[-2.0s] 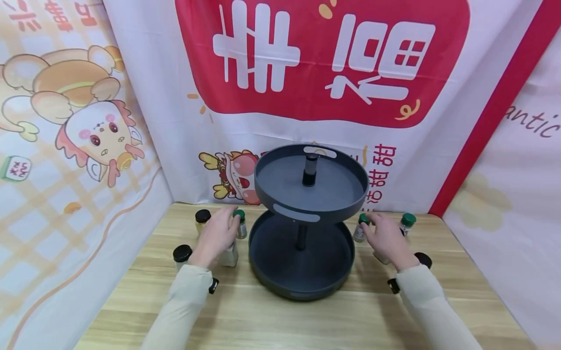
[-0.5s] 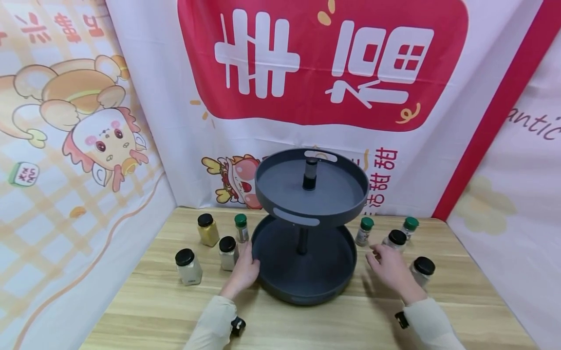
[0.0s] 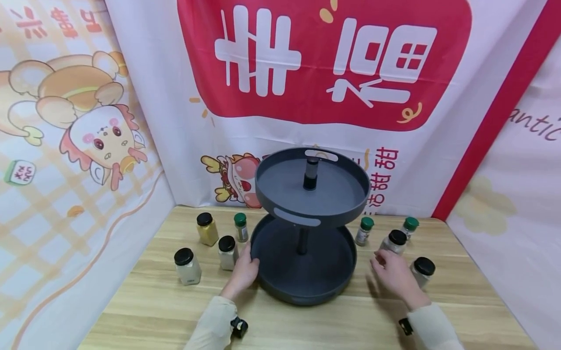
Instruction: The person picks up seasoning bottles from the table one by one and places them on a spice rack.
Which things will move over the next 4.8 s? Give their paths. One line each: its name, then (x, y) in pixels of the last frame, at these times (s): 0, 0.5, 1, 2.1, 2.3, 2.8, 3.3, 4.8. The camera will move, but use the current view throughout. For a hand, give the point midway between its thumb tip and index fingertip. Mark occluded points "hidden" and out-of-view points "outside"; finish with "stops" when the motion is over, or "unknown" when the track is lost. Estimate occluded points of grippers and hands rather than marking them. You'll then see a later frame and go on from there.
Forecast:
black-lidded jar of gray seasoning: (421, 272) (421, 272) (421, 272) (419, 275) (419, 274) (418, 275) (413, 273) (376, 251)
right hand: (368, 255) (378, 265) (387, 281) (415, 270) (412, 269) (410, 270) (406, 266) (369, 246)

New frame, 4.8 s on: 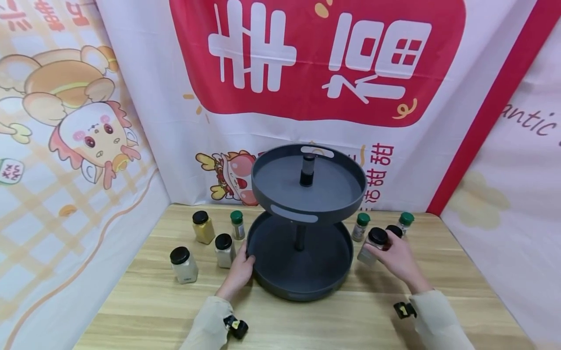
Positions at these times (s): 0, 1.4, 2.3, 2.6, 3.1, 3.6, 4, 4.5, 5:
black-lidded jar of gray seasoning: (373, 246) (348, 237) (341, 238) stops
right hand: (365, 241) (339, 230) (332, 229) (330, 225) stops

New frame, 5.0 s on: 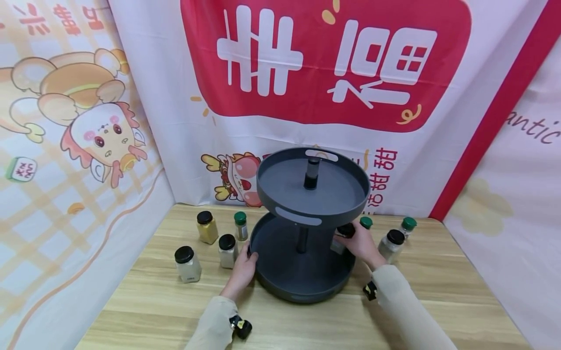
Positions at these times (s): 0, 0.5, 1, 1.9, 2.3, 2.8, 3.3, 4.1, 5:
right hand: (333, 227) (347, 226) (363, 227) (386, 228) (393, 232) (392, 235) (388, 238) stops

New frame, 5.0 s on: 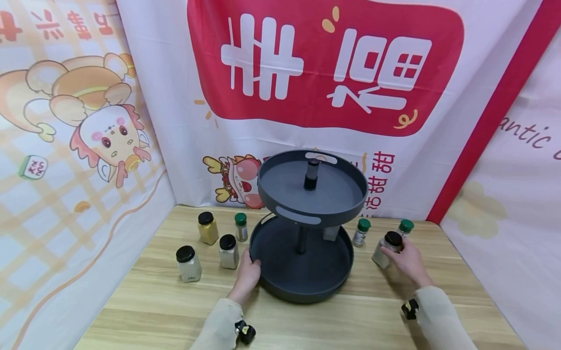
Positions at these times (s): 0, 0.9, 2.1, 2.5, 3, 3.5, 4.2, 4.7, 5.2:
black-lidded jar of pale seasoning: (387, 250) (386, 248) (380, 247) (377, 243) (375, 240) (365, 241) (348, 242) (342, 244) (341, 245)
right hand: (382, 241) (381, 243) (376, 243) (374, 242) (370, 238) (359, 239) (341, 238) (336, 240) (336, 243)

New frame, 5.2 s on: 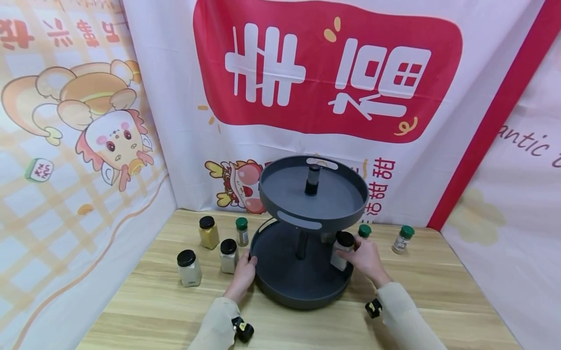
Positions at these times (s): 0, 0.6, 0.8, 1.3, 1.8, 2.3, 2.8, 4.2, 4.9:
right hand: (337, 249) (335, 245) (335, 244) (335, 243) (335, 242) (335, 240) (342, 240) (368, 249) (365, 244)

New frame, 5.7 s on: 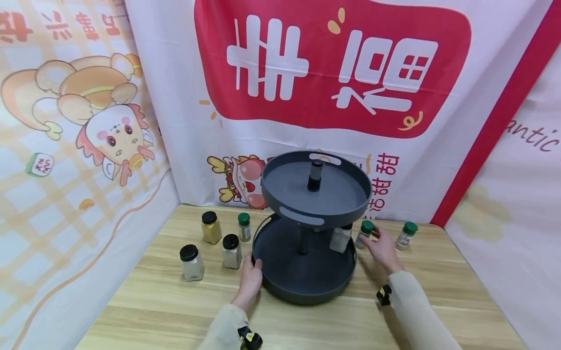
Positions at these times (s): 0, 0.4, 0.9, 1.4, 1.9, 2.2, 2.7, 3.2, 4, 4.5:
green-capped spice bottle: (364, 234) (364, 234) (364, 233) (364, 234) (364, 234) (364, 234) (369, 238) (364, 240) (350, 243) (349, 246)
right hand: (361, 229) (361, 229) (359, 229) (359, 231) (359, 231) (359, 232) (363, 232) (357, 234) (344, 238) (342, 240)

